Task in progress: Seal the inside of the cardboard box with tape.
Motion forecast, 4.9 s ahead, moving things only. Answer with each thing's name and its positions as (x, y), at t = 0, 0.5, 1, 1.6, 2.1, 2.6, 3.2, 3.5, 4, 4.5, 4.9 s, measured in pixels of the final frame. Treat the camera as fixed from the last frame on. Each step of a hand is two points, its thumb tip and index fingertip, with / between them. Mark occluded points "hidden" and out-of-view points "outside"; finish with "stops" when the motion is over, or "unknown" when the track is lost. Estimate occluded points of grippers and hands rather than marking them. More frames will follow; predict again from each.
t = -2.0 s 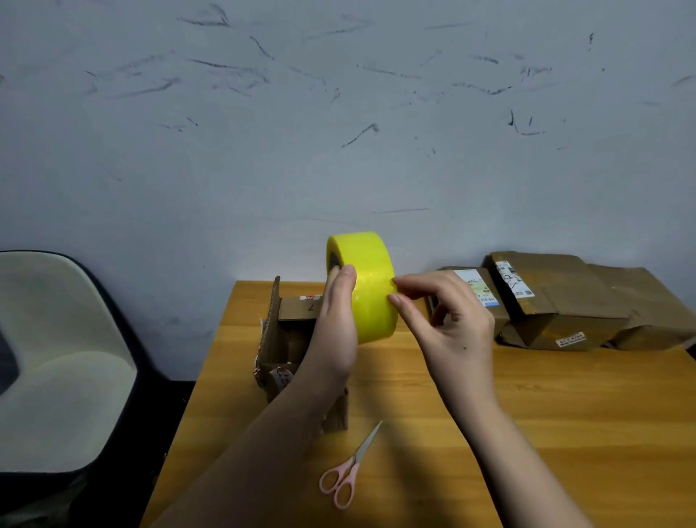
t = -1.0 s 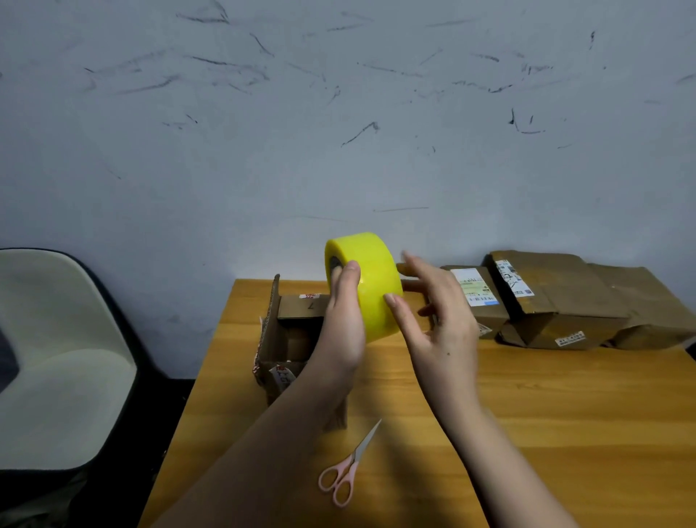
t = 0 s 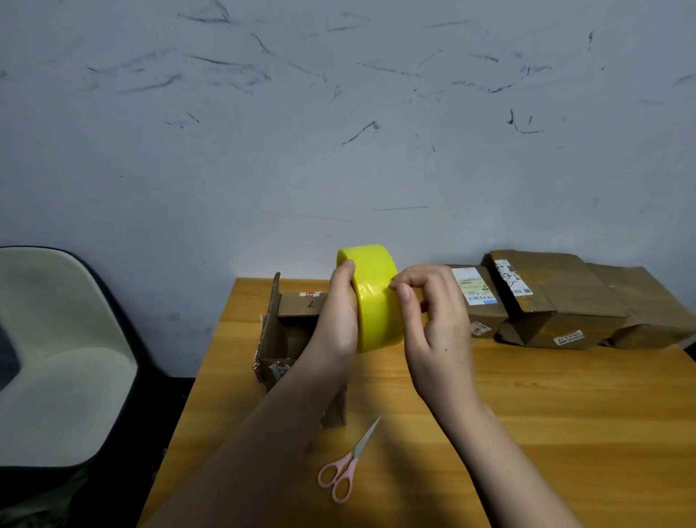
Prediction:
yellow tape roll: (372, 296) (384, 320) (391, 355) (408, 387) (374, 442) (295, 468) (288, 394) (279, 412) (271, 453) (260, 452) (260, 452)
left hand: (357, 264)/(396, 284) (419, 337)/(402, 309) (405, 322)/(414, 342) (422, 387)/(420, 368) (393, 399)/(395, 416) (311, 418)/(321, 453) (307, 367)/(310, 375) (295, 390)/(304, 399) (289, 419)/(295, 444) (281, 402)/(281, 382) (276, 379)/(293, 374)
right hand: (402, 283)/(394, 286) (406, 277)/(417, 279) (424, 269)/(457, 268) (428, 295)/(454, 290) (418, 331)/(445, 336) (318, 354)/(327, 344) (314, 307)/(318, 301) (300, 316)/(309, 308) (278, 358)/(288, 352) (275, 368)/(280, 364) (280, 363)/(284, 353)

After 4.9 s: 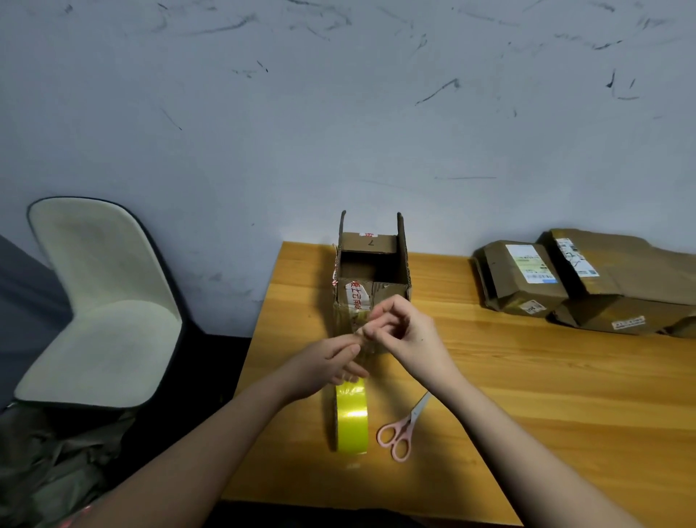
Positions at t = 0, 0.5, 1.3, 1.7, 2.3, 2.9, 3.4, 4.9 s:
yellow tape roll: (351, 414) (351, 414) (351, 414) (351, 414) (351, 414) (351, 414) (351, 407) (368, 412)
pink-handled scissors: (406, 425) (405, 427) (451, 438) (427, 401) (402, 389) (392, 388) (393, 387) (435, 416)
strip of clear tape: hidden hidden hidden hidden hidden (350, 353) (323, 347) (352, 359)
left hand: (357, 342)/(373, 339) (359, 333)/(384, 345) (354, 326)/(378, 339) (354, 333)/(379, 343) (356, 339)/(380, 353) (346, 335)/(372, 345) (353, 420)/(330, 339) (378, 427)/(355, 350)
right hand: (368, 327)/(372, 317) (412, 403)/(415, 405) (455, 439)/(470, 448) (442, 417)/(446, 411) (415, 423)/(423, 380) (403, 402)/(418, 383) (402, 403)/(419, 382) (441, 423)/(459, 423)

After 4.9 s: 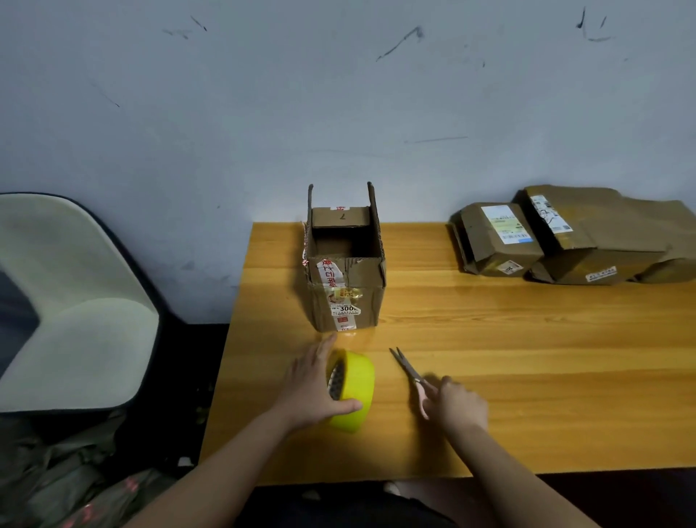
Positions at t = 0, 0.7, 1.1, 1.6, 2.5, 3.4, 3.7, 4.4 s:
yellow tape roll: (350, 390) (355, 390) (362, 391) (329, 392) (318, 391) stops
strip of clear tape: (331, 339) (334, 340) (333, 340) (316, 333) (321, 324) (352, 314) (356, 298) (350, 258)
left hand: (361, 403)/(334, 328) (368, 404)/(340, 330) (376, 408)/(339, 327) (310, 316)/(330, 321) (302, 298)/(339, 331) (350, 283)/(367, 314) (364, 331)/(359, 305) (334, 315)/(331, 300)
right hand: (424, 390)/(442, 388) (427, 386)/(441, 394) (355, 389)/(377, 389) (350, 396)/(362, 389) (354, 330)/(344, 334) (367, 288)/(357, 290) (368, 286)/(362, 273) (361, 272)/(368, 207)

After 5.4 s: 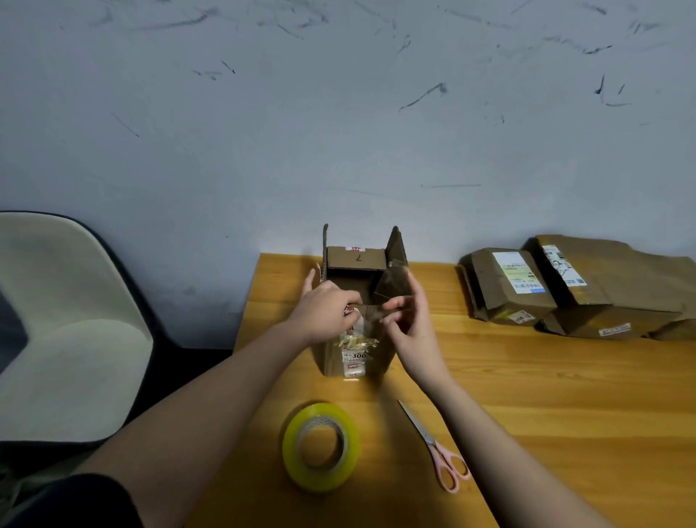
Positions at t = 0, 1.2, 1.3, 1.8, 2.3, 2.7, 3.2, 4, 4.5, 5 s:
strip of clear tape: (381, 300) (361, 313) (361, 313) (362, 313) (361, 314) (362, 314) stops
left hand: (360, 304)/(363, 303) (362, 305)/(361, 304) (362, 306)/(362, 303) (361, 308)/(362, 307) (355, 312)/(352, 318) (353, 308)/(358, 299) (358, 319)/(358, 300) (357, 312)/(356, 299) (359, 311)/(357, 299) (364, 318)/(357, 301)
right hand: (389, 316)/(406, 269) (367, 332)/(377, 285) (367, 332)/(378, 285) (368, 332)/(378, 285) (367, 331)/(378, 286) (368, 331)/(380, 285) (362, 331)/(383, 284) (359, 321)/(380, 285) (382, 312)/(380, 283) (375, 321)/(377, 280)

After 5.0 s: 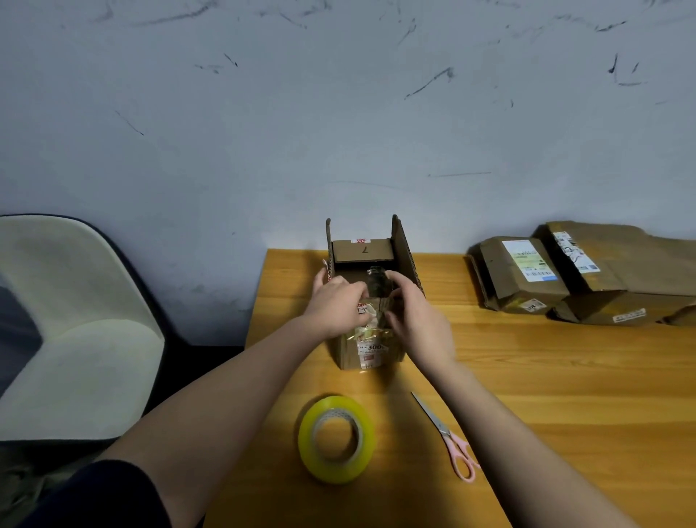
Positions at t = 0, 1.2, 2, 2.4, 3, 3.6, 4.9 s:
strip of clear tape: (375, 300) (378, 300) (374, 300) (376, 304) (378, 319) (378, 319) (377, 332)
left hand: (376, 310)/(368, 293) (379, 307)/(367, 296) (376, 296)/(369, 300) (376, 300)/(368, 279) (379, 307)/(373, 302) (378, 311)/(370, 308) (375, 320)/(367, 322)
right hand: (387, 312)/(388, 271) (384, 299)/(390, 272) (386, 289)/(389, 280) (387, 291)/(406, 264) (387, 317)/(384, 306) (384, 312)/(388, 313) (381, 326)/(389, 318)

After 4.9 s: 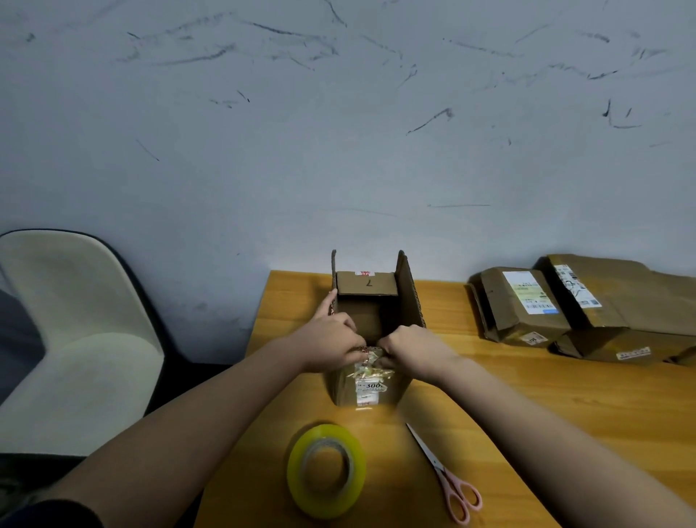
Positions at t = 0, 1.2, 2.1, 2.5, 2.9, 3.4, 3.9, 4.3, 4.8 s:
left hand: (369, 349)/(361, 350) (356, 364)/(342, 364) (341, 373)/(355, 350) (341, 395)/(343, 356) (351, 362)/(312, 313) (353, 357)/(362, 314) (367, 326)/(354, 299) (375, 337)/(368, 304) (376, 333)/(367, 312)
right hand: (375, 355)/(384, 347) (386, 357)/(383, 357) (400, 372)/(394, 355) (385, 394)/(387, 349) (398, 364)/(449, 325) (392, 361)/(399, 318) (388, 330)/(390, 305) (381, 329)/(389, 300) (380, 331)/(381, 317)

